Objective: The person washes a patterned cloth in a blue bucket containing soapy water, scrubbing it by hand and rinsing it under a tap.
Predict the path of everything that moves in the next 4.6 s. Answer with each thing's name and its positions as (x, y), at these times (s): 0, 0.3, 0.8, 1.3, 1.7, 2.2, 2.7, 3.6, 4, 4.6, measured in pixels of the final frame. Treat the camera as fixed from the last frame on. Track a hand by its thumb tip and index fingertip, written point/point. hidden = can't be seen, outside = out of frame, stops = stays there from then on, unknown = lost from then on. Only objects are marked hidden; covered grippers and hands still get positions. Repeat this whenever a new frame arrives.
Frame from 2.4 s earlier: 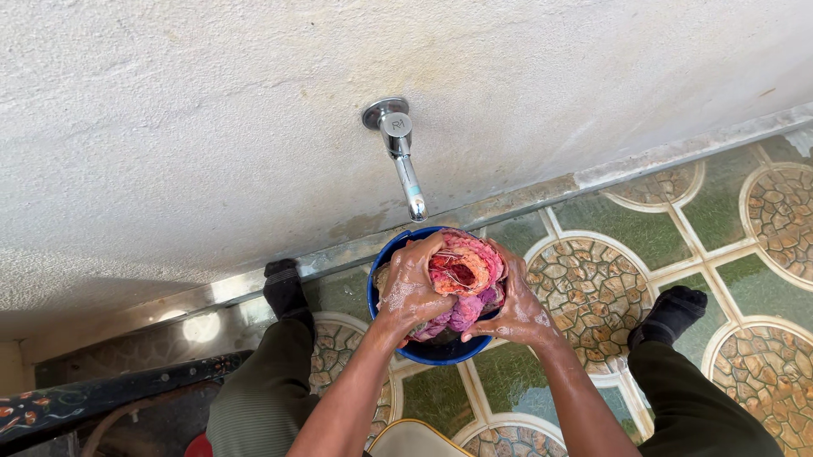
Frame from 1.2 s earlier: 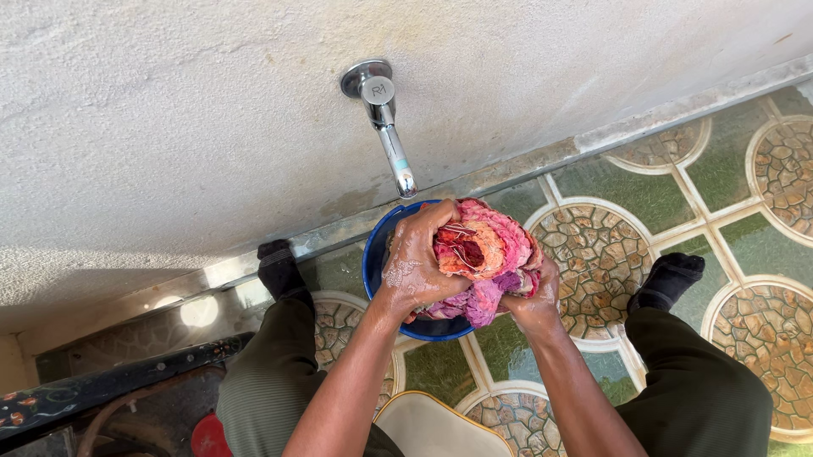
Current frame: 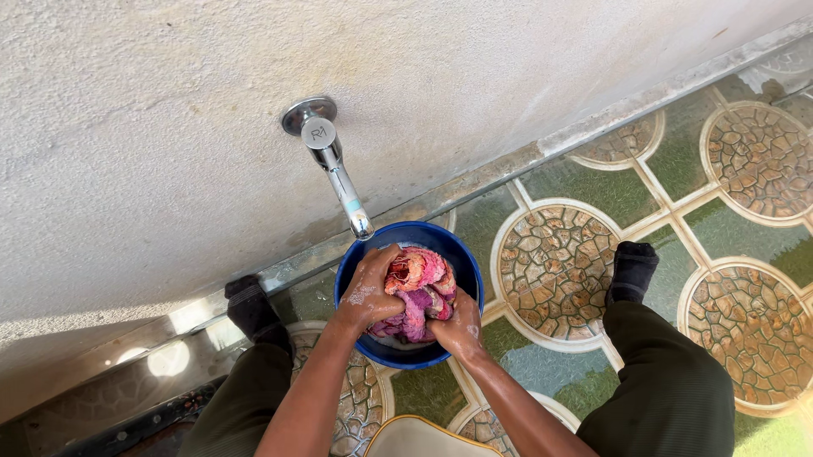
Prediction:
pink and orange patterned cloth: (417, 292) (414, 296) (406, 305) (401, 306) hidden hidden hidden (424, 305) stops
left hand: (398, 298)/(399, 254) (393, 302)/(396, 266) (382, 312)/(393, 273) (388, 306)/(388, 292) (394, 327)/(392, 315) (395, 322)/(394, 310) (386, 320)/(384, 308) (396, 308)/(394, 265) (391, 299)/(389, 264) (389, 307)/(391, 268)
right hand: (426, 317)/(431, 285) (422, 321)/(444, 260) (430, 325)/(427, 291) (424, 316)/(424, 289) (425, 330)/(432, 326) (421, 343)/(424, 336) (424, 326)/(431, 311) (461, 322)/(450, 277) (435, 319)/(446, 269) (432, 325)/(449, 270)

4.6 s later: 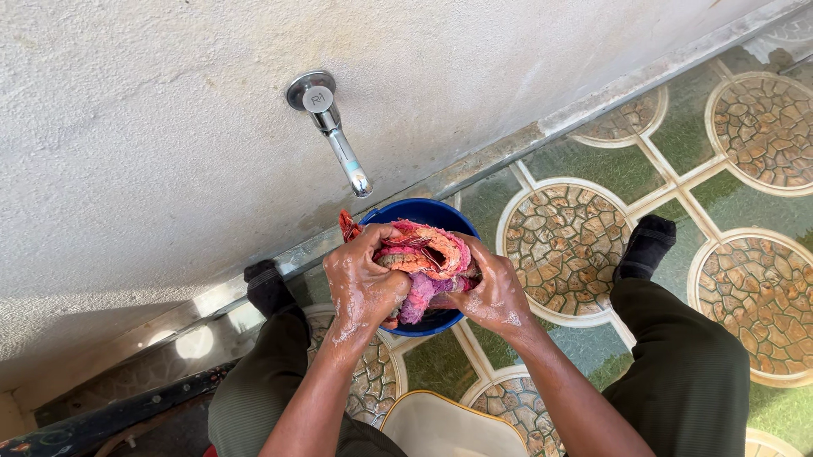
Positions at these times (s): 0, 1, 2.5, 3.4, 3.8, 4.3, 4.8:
pink and orange patterned cloth: (423, 264) (423, 266) (422, 280) hidden hidden hidden (415, 284)
left hand: (393, 265)/(394, 230) (399, 267)/(399, 230) (402, 285)/(400, 268) (407, 320)/(405, 319) (414, 315)/(412, 308) (407, 312)/(405, 299) (399, 301)/(404, 270)
right hand: (434, 284)/(448, 234) (429, 290)/(443, 241) (444, 288)/(446, 262) (437, 321)/(436, 318) (434, 321)/(434, 318) (432, 306)/(434, 300) (438, 281)/(438, 269)

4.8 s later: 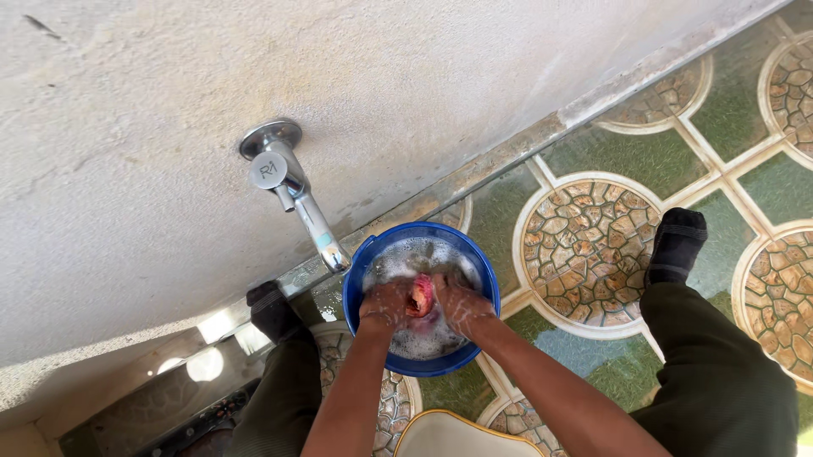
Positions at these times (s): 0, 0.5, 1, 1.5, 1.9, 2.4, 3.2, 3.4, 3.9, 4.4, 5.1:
pink and orange patterned cloth: (422, 297) (420, 316) (431, 310) (437, 314) (433, 320) (439, 320) (437, 305) (434, 305) (429, 303) (427, 302) hidden
left hand: (405, 316)/(410, 281) (393, 329)/(407, 286) (395, 328)/(395, 290) (387, 332)/(392, 289) (380, 336)/(384, 295) (388, 332)/(396, 292) (400, 319)/(400, 284) (401, 325)/(405, 272) (405, 321)/(404, 274) (413, 310)/(412, 296) (413, 330)/(410, 328)
right hand: (446, 294)/(446, 279) (464, 326)/(451, 281) (495, 313)/(470, 267) (498, 319)/(482, 267) (490, 324)/(473, 271) (497, 325)/(480, 270) (480, 305)/(459, 264) (471, 306)/(455, 271) (436, 337)/(443, 266) (436, 338)/(443, 281) (437, 321)/(436, 300)

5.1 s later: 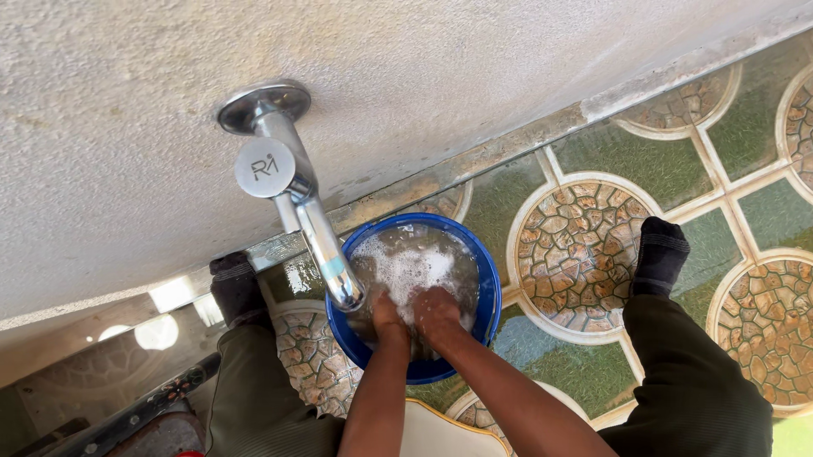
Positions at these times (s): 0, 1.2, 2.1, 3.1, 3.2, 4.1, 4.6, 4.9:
pink and orange patterned cloth: hidden hidden (417, 320) (478, 378) (480, 377) (479, 392) (465, 380) (468, 380)
left hand: (398, 316)/(394, 313) (396, 306)/(397, 283) (384, 328)/(400, 277) (419, 402)/(423, 356) (419, 399)/(425, 357) (425, 411)/(435, 356) (414, 394)/(426, 343) (415, 394)/(430, 336)
right hand: (425, 310)/(426, 287) (419, 297)/(419, 271) (428, 344)/(436, 295) (485, 373)/(536, 355) (483, 370)/(533, 352) (465, 393)/(510, 366) (453, 384)/(494, 358) (451, 386)/(494, 357)

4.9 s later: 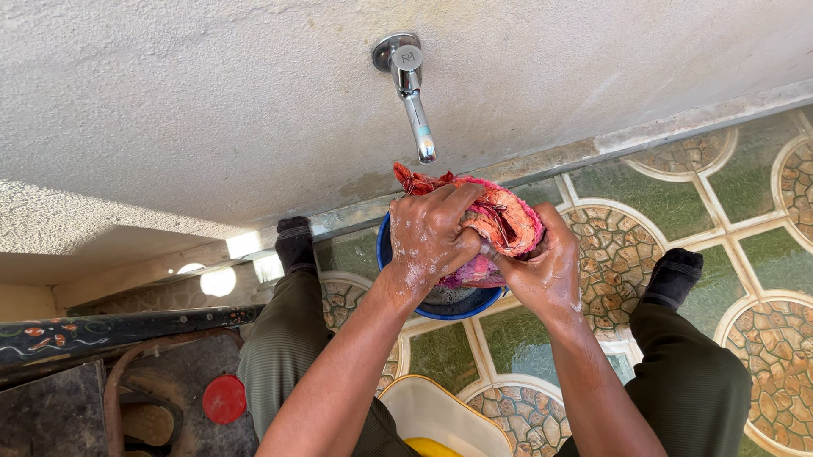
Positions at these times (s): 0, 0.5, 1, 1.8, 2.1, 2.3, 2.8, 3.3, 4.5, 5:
pink and orange patterned cloth: (492, 228) (491, 229) (488, 229) (485, 229) (486, 229) (485, 229) (473, 233) (457, 250) hidden hidden
left hand: (463, 227)/(477, 189) (459, 229)/(477, 191) (457, 232)/(474, 195) (453, 231)/(470, 196) (454, 230)/(469, 196) (453, 230)/(471, 196) (448, 230)/(462, 198) (434, 253)/(456, 209) (418, 293)/(416, 287) (421, 301)/(420, 295)
right hand: (480, 243)/(506, 224) (480, 241)/(507, 224) (474, 244)/(503, 224) (469, 245)/(502, 228) (471, 244)/(499, 224) (471, 245)/(499, 225) (461, 243)/(489, 223) (464, 260)/(478, 240) (446, 300)/(447, 296) (442, 287)/(442, 283)

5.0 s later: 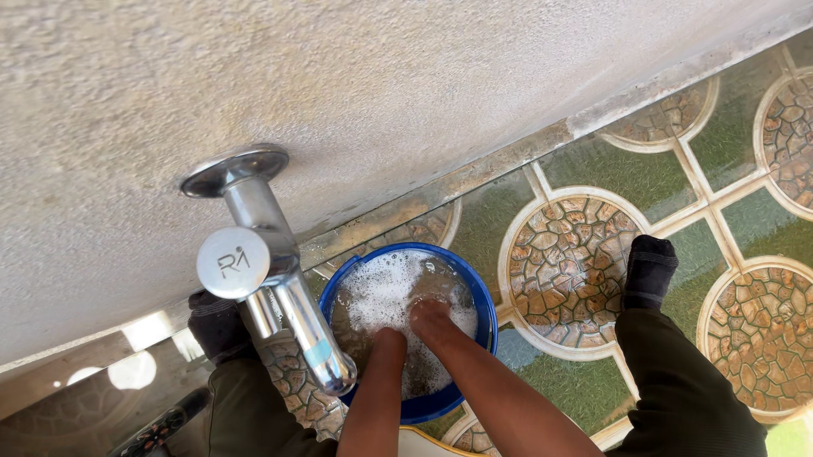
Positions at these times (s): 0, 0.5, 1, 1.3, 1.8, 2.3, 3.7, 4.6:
pink and orange patterned cloth: hidden hidden (408, 307) (415, 336) (428, 374) (461, 431) (464, 398) (416, 321)
left hand: (393, 335)/(391, 323) (393, 335)/(392, 320) (386, 317)/(383, 288) (386, 328)/(391, 280) (398, 353)/(409, 326) (419, 401)/(416, 398) (414, 376)/(412, 367) (392, 323)/(398, 300)
right hand: (415, 315)/(415, 308) (411, 320)/(409, 310) (418, 311)/(406, 283) (423, 357)/(418, 303) (430, 392)/(451, 352) (447, 444)/(488, 397) (425, 402)/(481, 381) (424, 344)/(436, 301)

